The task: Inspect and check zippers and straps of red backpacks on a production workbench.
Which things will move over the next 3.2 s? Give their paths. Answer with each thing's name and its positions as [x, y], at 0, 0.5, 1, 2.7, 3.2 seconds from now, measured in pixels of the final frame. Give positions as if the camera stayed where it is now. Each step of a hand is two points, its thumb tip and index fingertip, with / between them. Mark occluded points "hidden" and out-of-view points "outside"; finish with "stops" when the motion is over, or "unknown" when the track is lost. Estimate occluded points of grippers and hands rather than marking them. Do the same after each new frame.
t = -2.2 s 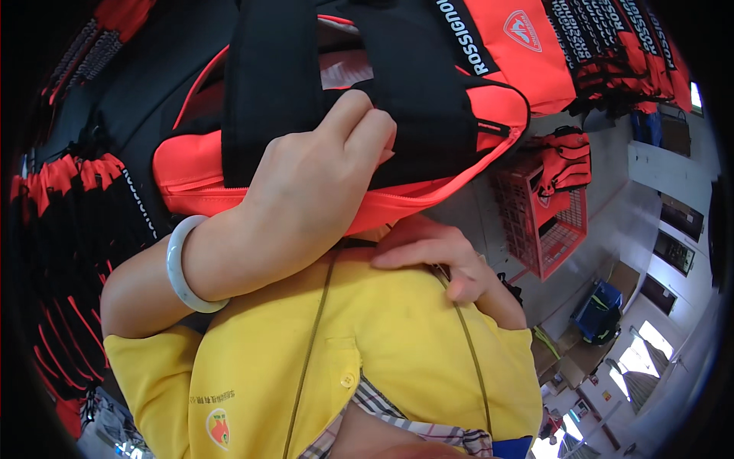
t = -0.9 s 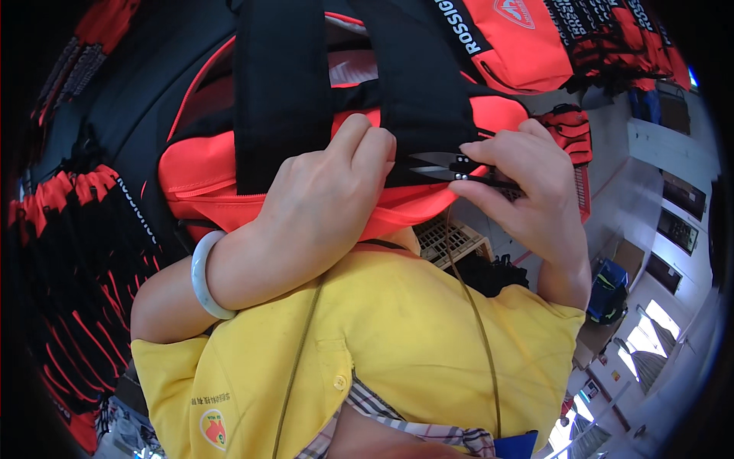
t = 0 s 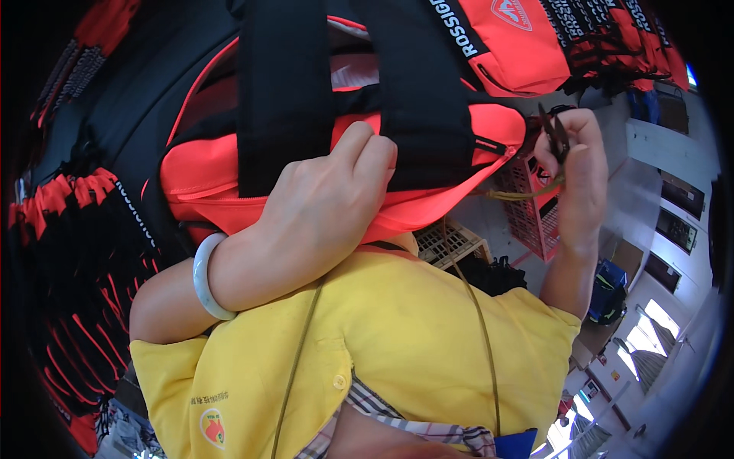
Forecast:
red Rossignol backpack with black straps: [346, 129] [346, 134] hidden [314, 122] [300, 125]
black thread snips on a cord: [555, 135] [504, 161] [438, 168] hidden hidden
right hand: [576, 139]/[551, 138] [487, 169]/[512, 163] [432, 182]/[462, 162] [385, 174]/[390, 177] [390, 178]/[394, 183]

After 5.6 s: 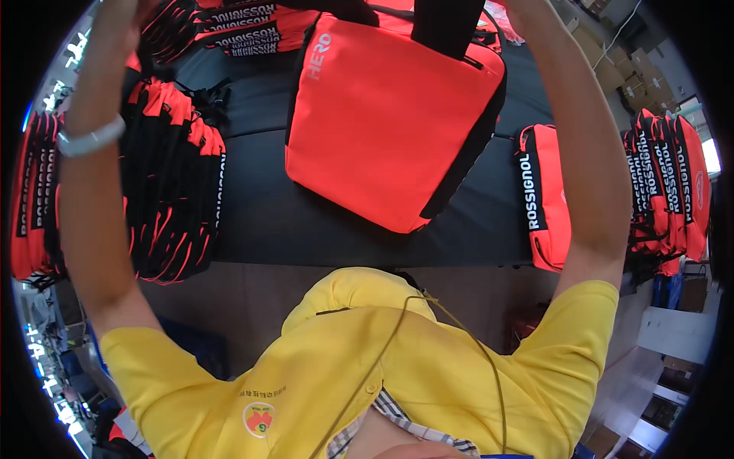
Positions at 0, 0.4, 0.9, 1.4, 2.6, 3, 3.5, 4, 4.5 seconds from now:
red Rossignol backpack with black straps: [392, 120] [386, 128] [378, 179] [380, 174] [379, 193] [377, 197] [362, 193] [365, 170] [368, 189]
right hand: outside [526, 95]/[510, 98] [445, 190]/[429, 191] [379, 235]/[401, 194] [442, 240]/[409, 229] [445, 248]/[415, 233] [409, 284]/[406, 281] [426, 250]/[432, 241] [444, 258]/[421, 255]

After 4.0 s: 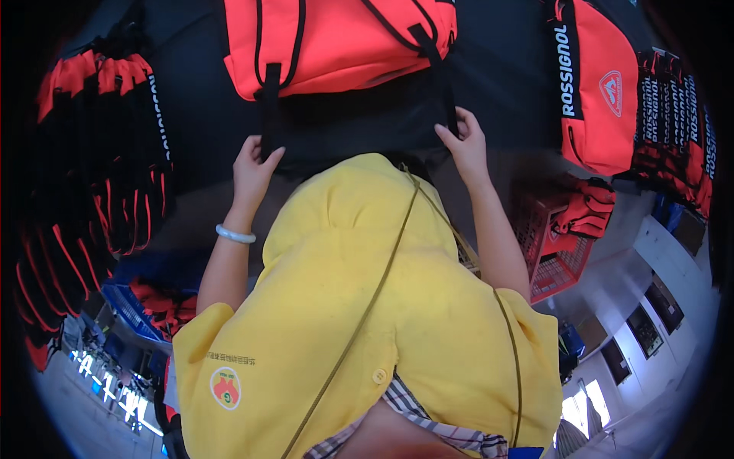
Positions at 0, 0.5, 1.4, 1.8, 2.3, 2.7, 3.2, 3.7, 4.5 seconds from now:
red Rossignol backpack with black straps: [338, 29] [343, 56] [334, 51] [334, 53] [338, 51] [337, 45] [338, 47] [340, 53] [340, 59]
black thread snips on a cord: hidden hidden hidden hidden hidden hidden hidden [477, 170] [429, 170]
left hand: [279, 146]/[273, 144] [220, 181]/[247, 188] [300, 112]/[366, 123] [360, 146]/[384, 161] [363, 115]/[380, 117] [317, 82]/[329, 81] [340, 150]/[365, 123] [361, 196]/[376, 143] [361, 201]/[381, 153]
right hand: [437, 128]/[443, 114] [467, 149]/[434, 140] [402, 104]/[363, 101] [387, 108]/[360, 116] [375, 124]/[361, 133] [380, 148]/[368, 163] [396, 174]/[414, 168] [469, 176]/[470, 163] [411, 177]/[427, 163]

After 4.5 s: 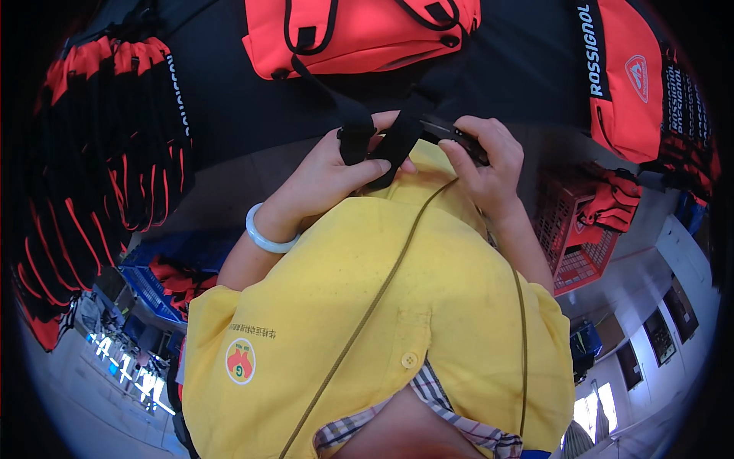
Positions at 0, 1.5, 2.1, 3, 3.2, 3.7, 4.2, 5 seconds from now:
red Rossignol backpack with black straps: [361, 28] [359, 31] [358, 31] [359, 21] [359, 21] [362, 10] [349, 24] outside
black thread snips on a cord: [456, 137] [474, 137] [443, 136] hidden hidden hidden hidden hidden
left hand: [385, 166]/[406, 118] [377, 166]/[397, 120] [377, 166]/[401, 123] [245, 163]/[230, 144] [306, 90]/[300, 66] [263, 57]/[265, 62] [266, 119]/[271, 131] [272, 78]/[268, 64]
right hand: [438, 143]/[455, 129] [463, 134]/[464, 132] [425, 138]/[441, 128] [470, 79]/[467, 71] [364, 84]/[358, 53] [460, 33]/[451, 39] [430, 79]/[450, 50] outside

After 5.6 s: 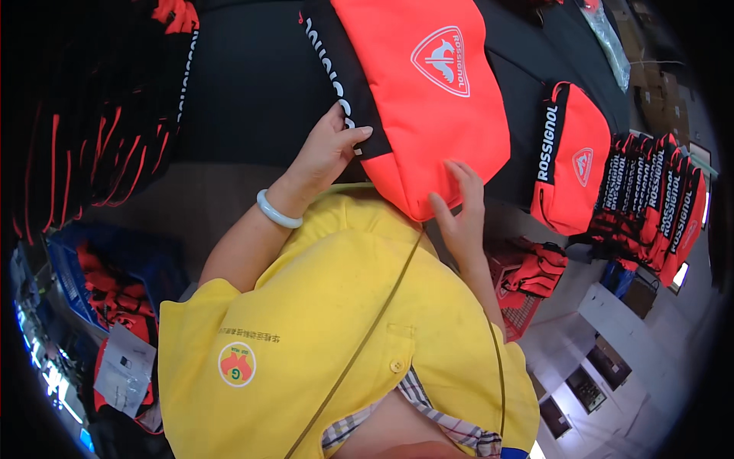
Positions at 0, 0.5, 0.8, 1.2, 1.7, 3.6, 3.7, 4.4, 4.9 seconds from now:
red Rossignol backpack with black straps: [413, 86] [398, 97] [395, 91] [364, 87] [372, 66] [585, 163] stops
left hand: [370, 129]/[370, 95] [348, 143]/[324, 137] [317, 103]/[320, 102] [276, 107]/[269, 107] [263, 84]/[274, 89] [514, 159]/[520, 135] [497, 165]/[506, 142] [293, 250]/[290, 249] [254, 258]/[258, 256]
right hand: [431, 196]/[448, 163] [399, 168]/[401, 152] [385, 184]/[379, 187] [385, 162]/[386, 148] [421, 122]/[448, 125] [586, 205]/[597, 207] [571, 193]/[585, 189] [305, 180]/[304, 163] [484, 90]/[504, 96]

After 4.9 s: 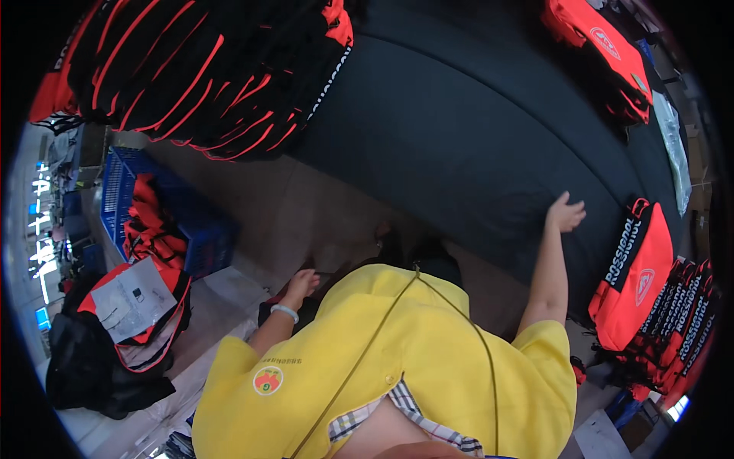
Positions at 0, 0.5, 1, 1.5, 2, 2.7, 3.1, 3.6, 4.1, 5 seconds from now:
red Rossignol backpack with black straps: hidden hidden hidden hidden [511, 1] [456, 183] [458, 171] [515, 170] [516, 159] [481, 157]
left hand: [313, 270]/[316, 271] [298, 316]/[300, 312] [83, 144]/[95, 139] unknown
right hand: [567, 193]/[582, 203] [380, 113]/[388, 100] [349, 272]/[346, 275] [454, 26]/outside [682, 235]/[675, 193] [548, 245]/[540, 236] [535, 260]/[545, 254] [523, 200]/[532, 202] [514, 226]/[523, 221] [489, 204]/[505, 202]

